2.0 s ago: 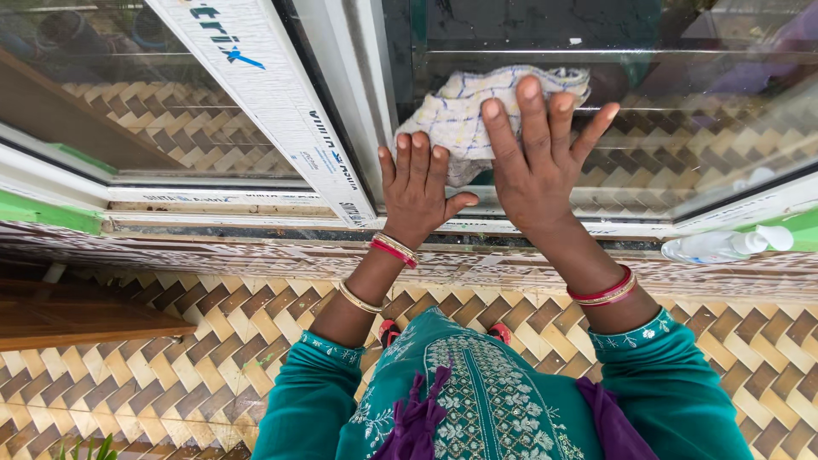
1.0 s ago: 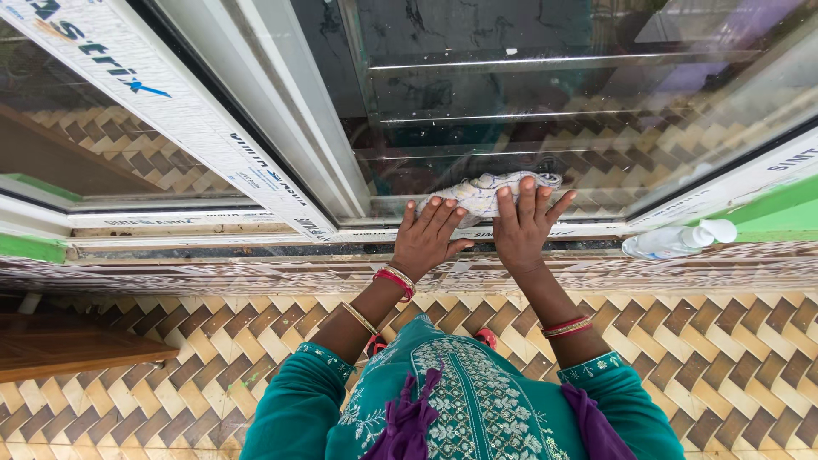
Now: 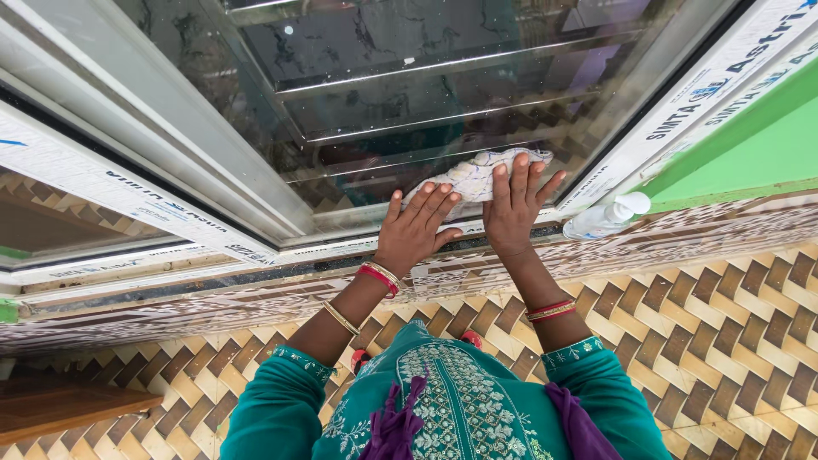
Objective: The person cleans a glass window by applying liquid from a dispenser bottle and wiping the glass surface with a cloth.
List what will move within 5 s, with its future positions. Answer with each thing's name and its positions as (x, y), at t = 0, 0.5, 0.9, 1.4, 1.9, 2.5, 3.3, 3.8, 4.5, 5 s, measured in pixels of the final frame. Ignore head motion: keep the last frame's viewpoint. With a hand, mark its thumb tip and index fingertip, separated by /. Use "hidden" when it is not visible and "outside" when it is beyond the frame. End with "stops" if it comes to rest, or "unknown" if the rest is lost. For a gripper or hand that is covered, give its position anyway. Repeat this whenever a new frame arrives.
white checked cloth: (478, 176) (505, 152) (507, 153) (503, 159) (492, 221) (518, 229) (630, 88) (552, 212) (549, 197) (544, 176)
left hand: (463, 234)/(459, 191) (489, 217)/(479, 168) (487, 218)/(484, 170) (483, 220)/(477, 171) (468, 265)/(475, 227) (488, 272)/(494, 232) (571, 200)/(579, 121) (521, 267)/(535, 221) (515, 250)/(526, 203) (512, 236)/(515, 185)
right hand: (498, 185)/(501, 161) (524, 167)/(538, 134) (523, 168)/(543, 134) (516, 169)/(542, 141) (485, 232)/(515, 215) (514, 245)/(543, 222) (627, 123)/(700, 77) (544, 225)/(579, 205) (546, 212)/(577, 186) (548, 191)/(588, 161)

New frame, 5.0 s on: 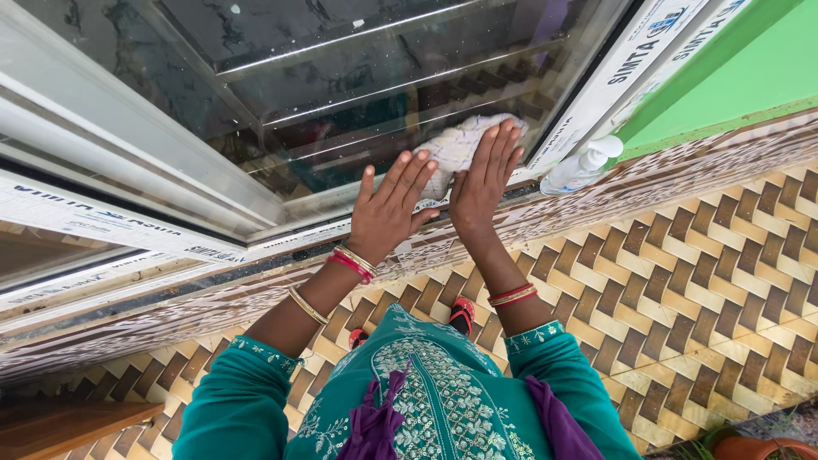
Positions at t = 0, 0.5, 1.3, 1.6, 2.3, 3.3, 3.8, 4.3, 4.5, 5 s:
white checked cloth: (460, 146) (458, 159) (414, 106) (404, 206) (351, 131) (313, 148) (358, 212) (279, 162) (326, 225) (183, 125)
left hand: (442, 211)/(433, 159) (435, 196)/(442, 165) (367, 169)/(384, 143) (375, 239)/(392, 217) (315, 189)/(330, 168) (331, 200)/(286, 165) (364, 237)/(345, 214) (297, 205)/(258, 187) (348, 256)/(323, 230) (245, 198)/(157, 167)
right hand: (467, 160)/(497, 125) (460, 174)/(483, 142) (435, 135)/(429, 101) (414, 222)/(406, 203) (385, 142)/(351, 123) (350, 152)/(315, 137) (371, 219)/(348, 206) (311, 175)/(268, 166) (337, 233)/(309, 226) (234, 153)/(174, 137)

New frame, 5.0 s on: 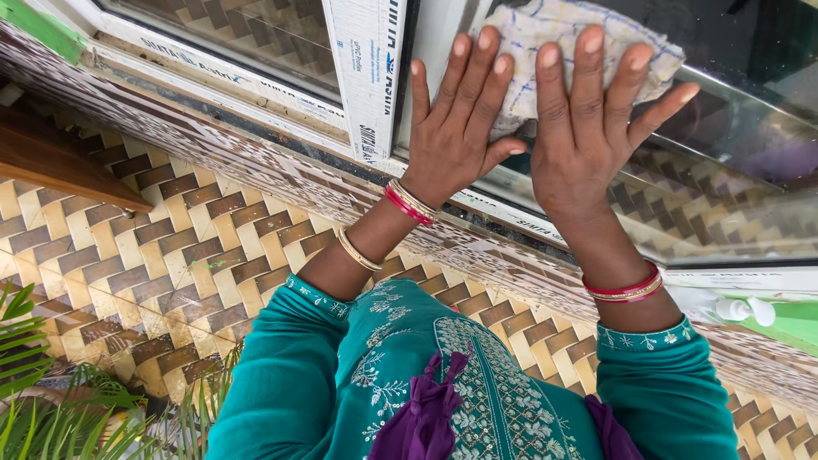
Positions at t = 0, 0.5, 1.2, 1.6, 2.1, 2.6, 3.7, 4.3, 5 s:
white checked cloth: (550, 57) (448, 185) (480, 119) (441, 203) (535, 253) (596, 262) (400, 204) (552, 268) (391, 189)
left hand: (516, 147)/(492, 70) (450, 225)/(426, 185) (464, 181)/(441, 127) (444, 246)/(421, 204) (523, 291)/(533, 251) (574, 304)/(602, 264) (384, 238)/(381, 199) (530, 301)/(556, 270) (375, 223)/(378, 184)
right hand: (554, 108)/(537, 61) (453, 206)/(438, 178) (484, 146)/(472, 108) (450, 228)/(441, 200) (543, 272)/(552, 251) (588, 277)/(620, 264) (403, 230)/(405, 199) (543, 283)/(566, 271) (389, 217)/(397, 187)

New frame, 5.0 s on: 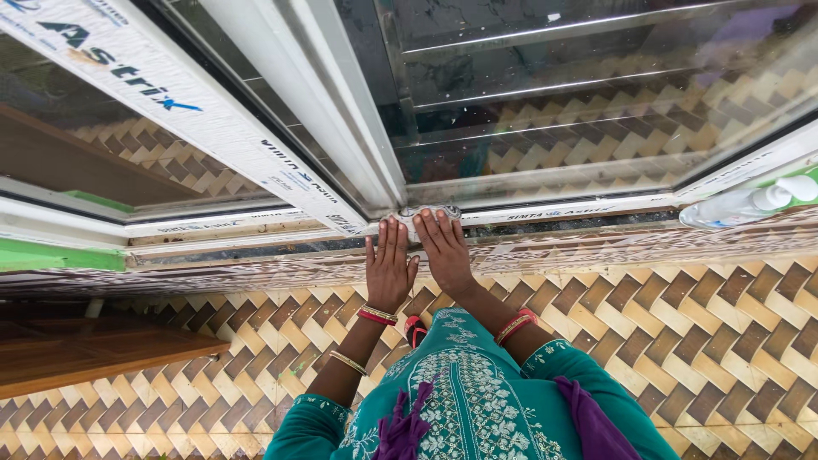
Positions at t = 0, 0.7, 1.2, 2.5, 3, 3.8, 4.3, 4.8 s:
white checked cloth: (415, 222) (466, 251) (574, 311) (542, 360) (525, 339) (544, 325) (596, 367) (586, 357)
clear pump dispenser bottle: (739, 206) (739, 206) (739, 206) (643, 323) (704, 458) (758, 412) outside outside
left hand: (418, 258)/(402, 225) (475, 274)/(456, 237) (560, 319)/(570, 291) (545, 352)/(573, 329) (515, 338)/(531, 314) (533, 322)/(545, 300) (578, 363)/(596, 339) (573, 352)/(588, 331)
right hand: (426, 246)/(419, 219) (477, 273)/(474, 241) (678, 247)/(743, 230) (597, 356)/(705, 361) outside (708, 434)/outside outside outside

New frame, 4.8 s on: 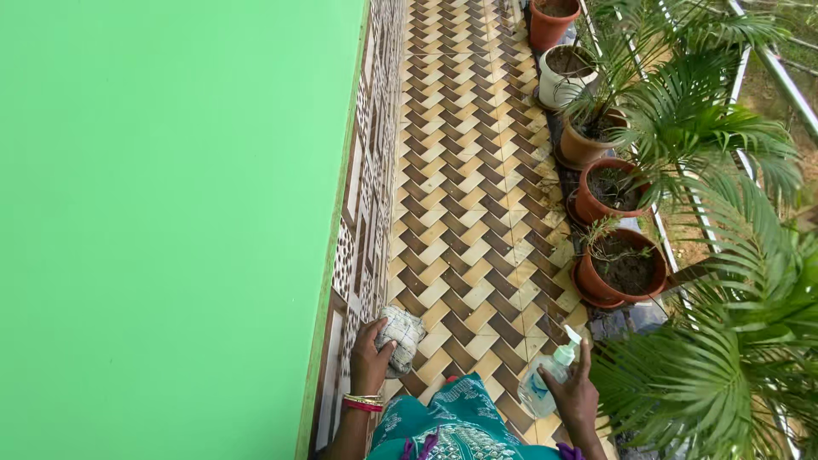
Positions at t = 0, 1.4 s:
white checked cloth: (400, 337) (362, 362)
clear pump dispenser bottle: (546, 381) (430, 325)
left hand: (392, 344)/(384, 321) (356, 371)/(348, 345)
right hand: (537, 370)/(589, 336) (427, 322)/(469, 276)

